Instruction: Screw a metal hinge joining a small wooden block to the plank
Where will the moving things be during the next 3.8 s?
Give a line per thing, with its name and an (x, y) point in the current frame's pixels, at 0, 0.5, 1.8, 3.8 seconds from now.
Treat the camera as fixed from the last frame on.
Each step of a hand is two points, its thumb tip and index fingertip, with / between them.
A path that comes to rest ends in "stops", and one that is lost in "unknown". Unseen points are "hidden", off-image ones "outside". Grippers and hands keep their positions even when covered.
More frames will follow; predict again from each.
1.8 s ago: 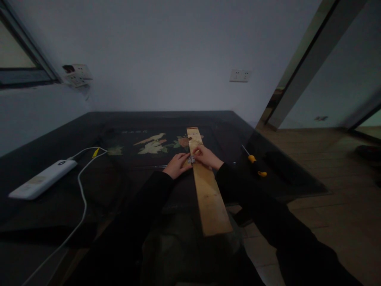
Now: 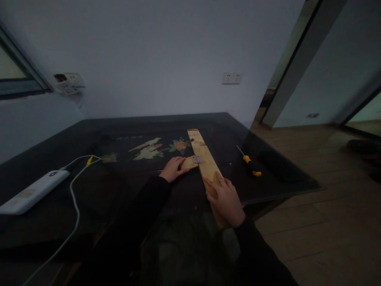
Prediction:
long wooden plank: (208, 168) (223, 160) stops
small wooden block: (189, 164) (204, 155) (207, 150) (202, 152)
small metal hinge: (196, 160) (212, 151) (214, 147) (211, 149)
left hand: (189, 170)/(188, 159) (205, 160)/(202, 152) (208, 154)/(205, 147) (183, 154)/(194, 152)
right hand: (208, 192)/(205, 178) (226, 178)/(222, 167) (246, 164)/(245, 156) (173, 157)/(168, 162)

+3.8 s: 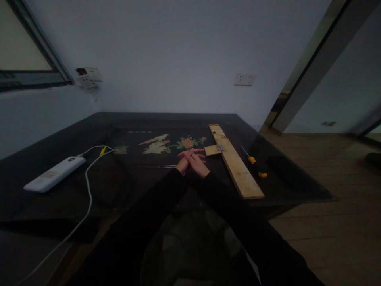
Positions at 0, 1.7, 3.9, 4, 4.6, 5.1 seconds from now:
left hand: (193, 151)/(203, 150) (193, 148)/(196, 143) (199, 154)/(200, 155) stops

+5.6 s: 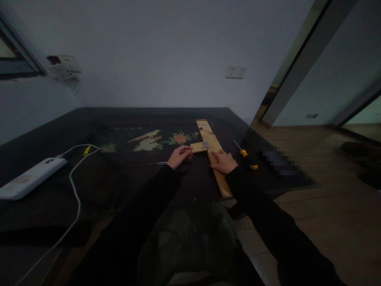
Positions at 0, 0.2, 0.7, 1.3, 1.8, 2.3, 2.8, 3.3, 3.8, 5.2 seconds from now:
long wooden plank: (214, 152) (210, 155) (201, 164) (201, 173) stops
small wooden block: (198, 147) (194, 150) (182, 159) (181, 167) stops
small metal hinge: (205, 145) (201, 147) (190, 157) (187, 163) stops
left hand: (192, 151)/(192, 150) (189, 149)/(190, 147) (181, 144)/(182, 142) (184, 154)/(187, 152) (183, 157)/(183, 157) (184, 158)/(185, 159) (184, 158)/(185, 159) (184, 158)/(185, 159) (185, 158)/(185, 159) (190, 160)/(186, 159)
right hand: (210, 165)/(211, 152) (206, 169)/(207, 155) (194, 183)/(197, 165) (205, 201)/(201, 186) (189, 155)/(189, 154) (189, 160)/(190, 159) (191, 156)/(190, 155) (195, 151)/(194, 150) (190, 168)/(191, 165) (191, 158)/(194, 156)

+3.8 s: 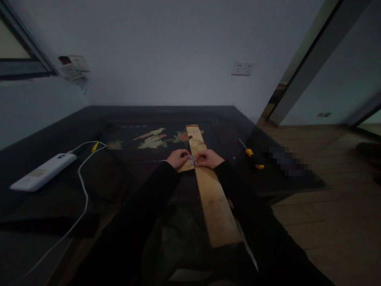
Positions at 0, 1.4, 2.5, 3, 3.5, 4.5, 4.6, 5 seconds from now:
right hand: (195, 166)/(196, 163) (196, 156)/(199, 154) (196, 153)/(195, 156) (194, 158)/(195, 157) (194, 158)/(195, 157) (194, 156)/(197, 160) stops

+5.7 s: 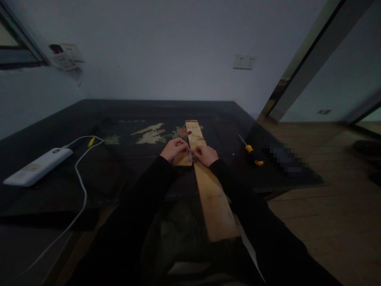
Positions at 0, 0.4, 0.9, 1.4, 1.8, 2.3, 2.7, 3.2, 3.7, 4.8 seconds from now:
left hand: (189, 145)/(186, 146) (191, 153)/(191, 154) (194, 159)/(189, 160) (193, 161)/(191, 161) (193, 159)/(192, 159) (193, 160)/(194, 158) (193, 158)/(193, 157) (195, 157)/(193, 159) (196, 157)/(193, 156) (194, 151)/(192, 154)

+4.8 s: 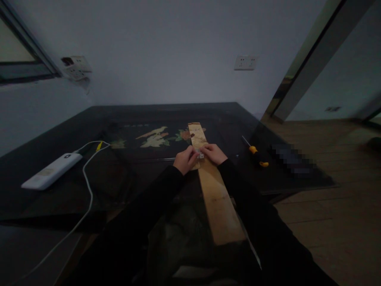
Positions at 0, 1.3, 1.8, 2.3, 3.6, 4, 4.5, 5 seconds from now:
small metal hinge: (201, 154) (202, 150) (201, 149) (201, 150) hidden (130, 163) (128, 163) (125, 133)
left hand: (197, 154)/(195, 156) (184, 143)/(184, 148) (154, 147)/(156, 150) (144, 156)/(149, 156) (132, 146)/(133, 147) (124, 158)/(126, 155) (119, 168)/(121, 166) (135, 167)/(140, 163)
right hand: (199, 149)/(203, 155) (197, 148)/(199, 152) (197, 147)/(198, 151) (196, 147)/(199, 151) (131, 150)/(131, 149) (135, 155)/(130, 155) (135, 157)/(132, 157) (128, 134)/(125, 135)

